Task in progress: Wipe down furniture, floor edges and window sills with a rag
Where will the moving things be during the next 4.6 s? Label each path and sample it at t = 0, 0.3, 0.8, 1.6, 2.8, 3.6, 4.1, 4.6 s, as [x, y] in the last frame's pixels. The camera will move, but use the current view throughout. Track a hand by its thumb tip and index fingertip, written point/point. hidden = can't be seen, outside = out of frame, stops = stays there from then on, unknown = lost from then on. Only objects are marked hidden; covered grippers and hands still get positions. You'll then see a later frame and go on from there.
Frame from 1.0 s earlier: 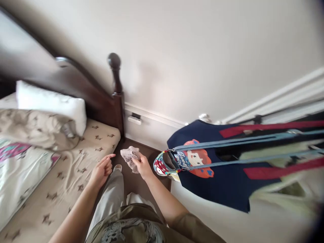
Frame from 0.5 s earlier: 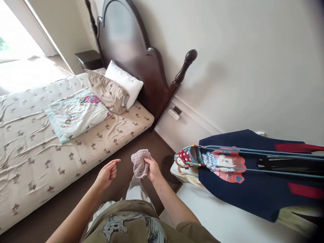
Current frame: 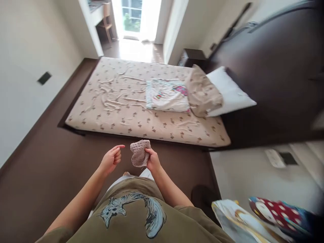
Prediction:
pinkish waffle-textured rag: [140, 153] [89, 144] [11, 113] [8, 61] [99, 20] [145, 21] [166, 40] [172, 68]
left hand: [123, 149]/[124, 148] [62, 147]/[68, 147] outside outside/[1, 62] [93, 17]/[92, 20] [146, 20]/[145, 22] [174, 36]/[172, 37] [180, 61]/[178, 61]
right hand: [145, 150]/[145, 146] [90, 139]/[92, 138] [13, 107]/[18, 108] [9, 62]/[17, 64] [100, 18]/[102, 22] [147, 20]/[147, 23] [168, 40]/[169, 43] [175, 68]/[175, 73]

